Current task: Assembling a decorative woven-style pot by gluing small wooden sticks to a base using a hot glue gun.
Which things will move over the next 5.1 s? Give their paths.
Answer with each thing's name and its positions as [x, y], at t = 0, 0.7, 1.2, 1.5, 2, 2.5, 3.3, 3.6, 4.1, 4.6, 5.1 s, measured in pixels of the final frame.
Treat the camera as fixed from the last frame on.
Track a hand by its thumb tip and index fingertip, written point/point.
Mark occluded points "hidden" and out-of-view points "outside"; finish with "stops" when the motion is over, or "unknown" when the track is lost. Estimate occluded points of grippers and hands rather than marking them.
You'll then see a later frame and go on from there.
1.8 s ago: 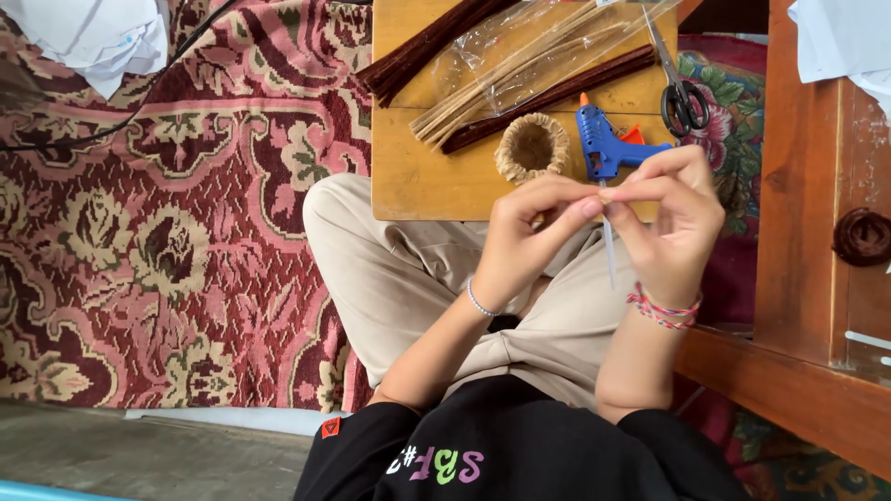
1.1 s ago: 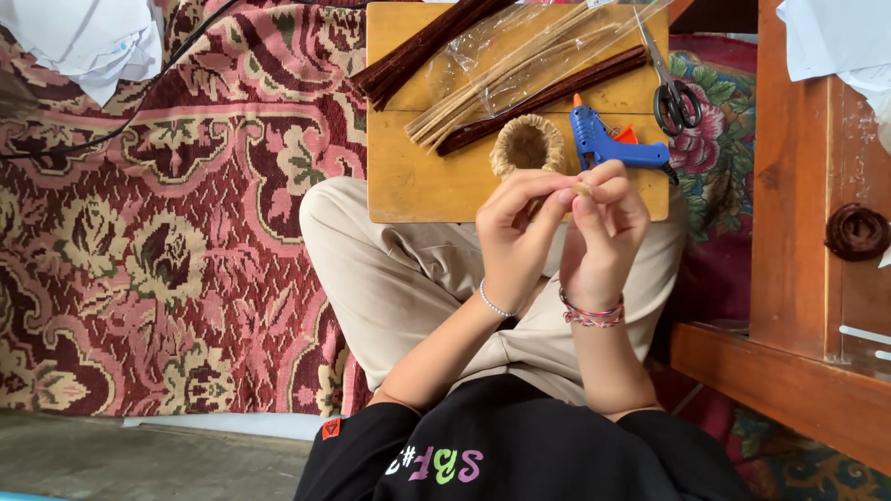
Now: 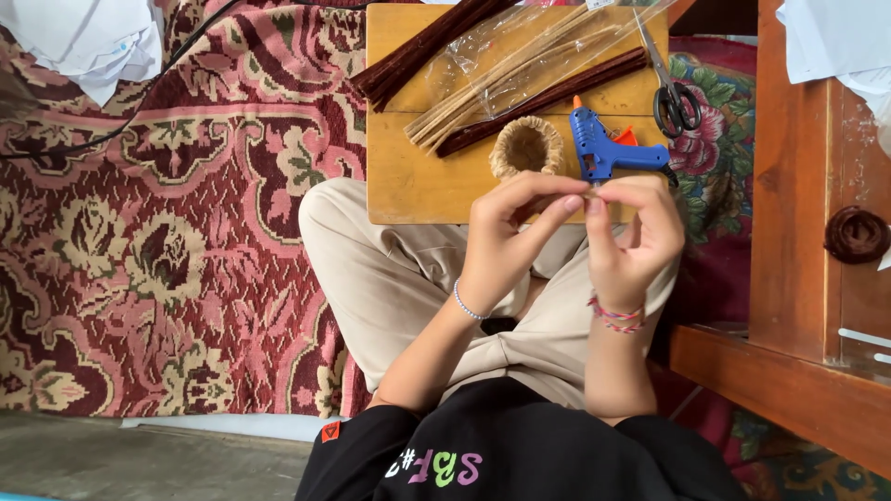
tan pipe cleaner: [589, 195] [593, 209] [587, 201] [584, 193] [591, 188] [577, 183] [661, 176] [678, 145] [632, 110] [549, 129] [483, 101]
left hand: [577, 201]/[582, 188] [579, 215]/[584, 200] [571, 198]/[581, 191] [566, 195]/[576, 186] [577, 192]/[583, 181] [551, 168]/[554, 165] [550, 172]/[550, 165] [556, 173]/[557, 166] [567, 179]/[571, 175] [558, 176]/[563, 176] [560, 176]/[564, 176]
right hand: [590, 188]/[594, 193] [595, 198]/[593, 207] [588, 200]/[586, 204] [582, 193]/[580, 195] [580, 184]/[582, 188] [593, 219]/[607, 219] [598, 179]/[591, 179] [600, 173]/[594, 171] [598, 168]/[605, 162] [571, 177]/[576, 167] [573, 173]/[572, 167]

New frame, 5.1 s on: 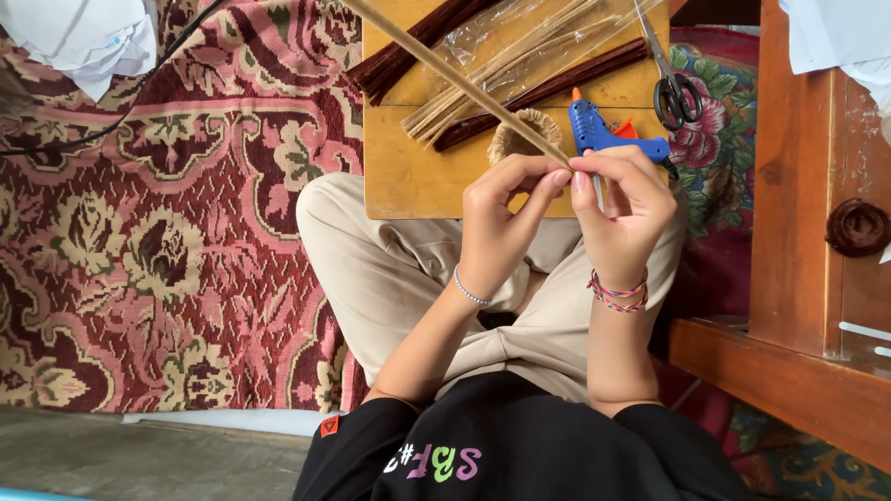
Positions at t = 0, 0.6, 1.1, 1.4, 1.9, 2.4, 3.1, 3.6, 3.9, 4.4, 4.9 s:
tan pipe cleaner: [480, 95] [468, 103] [560, 164] [560, 170] [572, 178] [561, 181] [649, 151] [640, 135] [591, 123] [566, 113] [547, 125]
left hand: [560, 170]/[564, 171] [568, 195]/[528, 210] [535, 160]/[549, 156] [548, 163]/[555, 153] [566, 169]/[569, 155] [555, 159]/[554, 149] [569, 164]/[568, 156] [577, 168]/[574, 161] [577, 170]/[572, 161] stops
right hand: [572, 167]/[572, 161] [573, 171]/[579, 173] [570, 166]/[573, 172] [578, 161]/[603, 189] [594, 170]/[618, 208] [578, 158]/[594, 159] [611, 169]/[613, 157] [609, 164]/[626, 147] [596, 164]/[600, 154] [597, 166]/[592, 155] [586, 169]/[588, 159]

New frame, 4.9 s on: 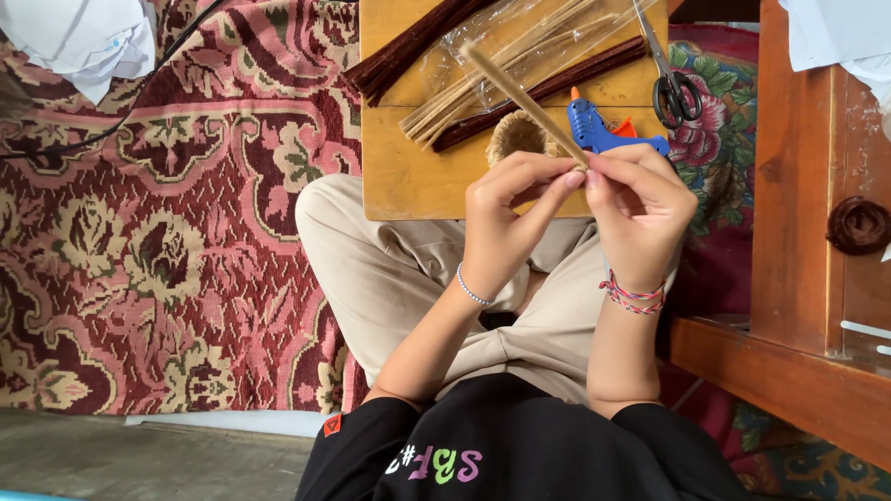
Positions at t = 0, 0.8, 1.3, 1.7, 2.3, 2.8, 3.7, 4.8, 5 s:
tan pipe cleaner: [546, 124] [561, 120] [532, 131] [570, 167] [577, 161] [590, 168] [578, 159] [599, 171] [599, 170]
left hand: [579, 174]/[576, 158] [577, 172]/[578, 169] [579, 186]/[565, 173] [567, 139]/[577, 137] [558, 155]/[568, 154] [577, 173]/[579, 159] [565, 155]/[568, 150] [588, 174]/[587, 171] [585, 173]/[585, 170]
right hand: [585, 168]/[587, 158] [590, 167]/[590, 167] [576, 174]/[584, 169] [578, 162]/[580, 153] [588, 161]/[624, 152] [606, 158]/[641, 175] [596, 189]/[599, 180] [629, 157]/[631, 159] [616, 162]/[616, 161]

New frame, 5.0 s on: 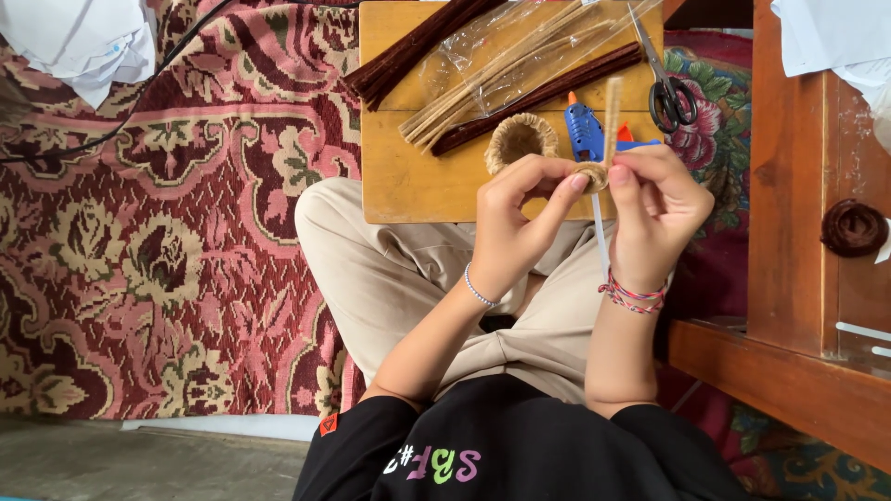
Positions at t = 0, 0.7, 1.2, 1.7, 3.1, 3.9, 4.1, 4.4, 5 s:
tan pipe cleaner: [596, 173] [576, 160] [572, 170] [572, 171] [591, 170] [592, 169] [578, 161] [578, 162] [590, 160]
left hand: [582, 176]/[582, 173] [577, 176]/[578, 169] [564, 166]/[538, 149] [548, 159]/[558, 156] [581, 177]/[578, 165] [581, 178]/[578, 166] [566, 165]/[565, 157] [576, 173]/[570, 161] [576, 169]/[581, 148]
right hand: [613, 165]/[613, 164] [584, 172]/[592, 169] [582, 169]/[586, 166] [584, 168]/[584, 164] [598, 166]/[619, 185] [606, 168]/[615, 164] [582, 179]/[591, 156] [582, 160]/[588, 161] [598, 162]/[602, 163]

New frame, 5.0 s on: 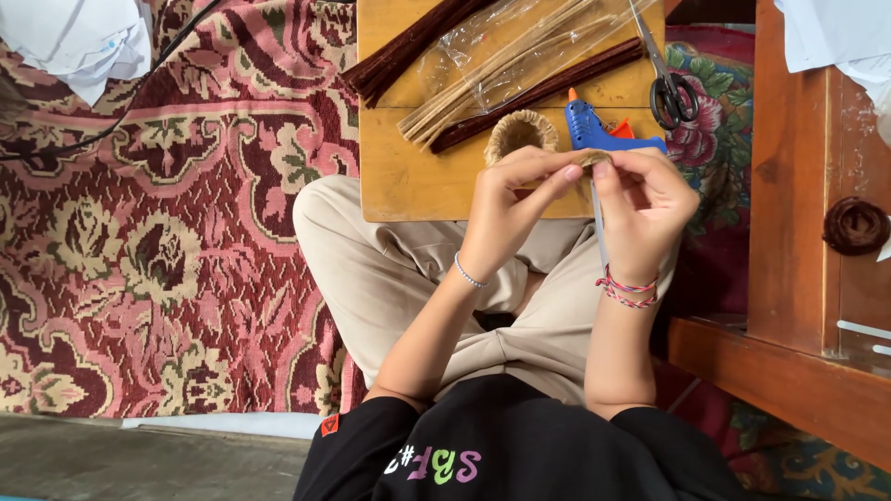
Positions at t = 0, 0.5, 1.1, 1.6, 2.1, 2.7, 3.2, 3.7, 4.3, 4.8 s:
tan pipe cleaner: [590, 159] [581, 156] [589, 162] [578, 158] [552, 153] [529, 125] [555, 135] [565, 139] stops
blue hot glue gun: [592, 132] [592, 132] [592, 132] [592, 132] [594, 136] [601, 141] [718, 195] [670, 195] stops
left hand: [577, 168]/[582, 147] [566, 162]/[567, 152] [581, 171]/[578, 155] [568, 160]/[565, 152] [542, 147]/[539, 141] [511, 116]/[510, 112] [545, 136]/[543, 127] [556, 141]/[554, 130] stops
right hand: [598, 160]/[603, 161] [587, 162]/[590, 161] [588, 155]/[591, 158] [583, 178]/[595, 162] [635, 157]/[631, 122] [612, 177]/[620, 133] [697, 250]/[688, 176] [666, 235]/[648, 196] [676, 222]/[650, 197] [675, 222]/[650, 201]

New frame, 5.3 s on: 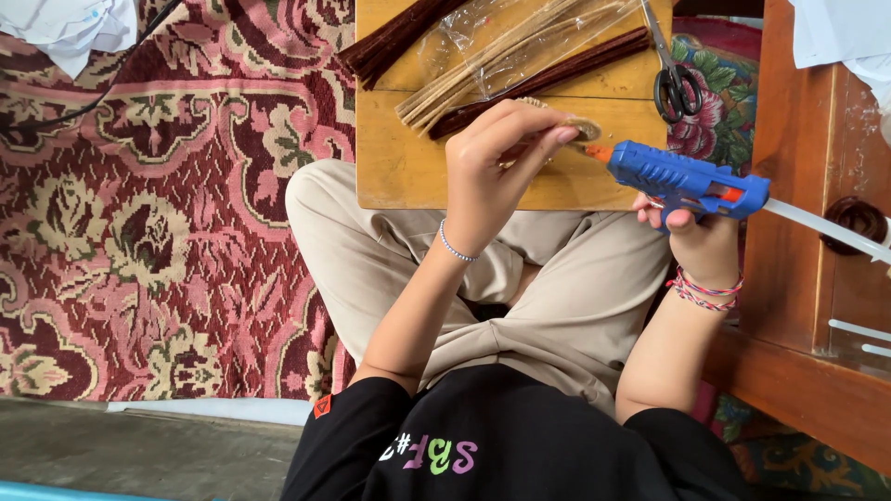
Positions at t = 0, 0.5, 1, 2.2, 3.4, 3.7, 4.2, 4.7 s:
tan pipe cleaner: [583, 131] [582, 133] [577, 132] [584, 137] [556, 124] [534, 112] [519, 112] [572, 134]
blue hot glue gun: [682, 181] [681, 185] [681, 190] [677, 182] [670, 148] [615, 151] [608, 140] [608, 119]
left hand: [570, 132]/[570, 122] [568, 135]/[565, 125] [563, 135]/[561, 124] [568, 141]/[569, 127] [543, 127]/[542, 112] [518, 119]/[519, 112] [505, 111]/[510, 107] [553, 133]/[556, 124]
right hand: [676, 221]/[655, 194] [662, 237]/[652, 198] [662, 240]/[655, 197] [649, 227]/[655, 187] [640, 182]/[671, 158] [620, 183]/[640, 148] [609, 173]/[640, 127] [597, 157]/[600, 152]

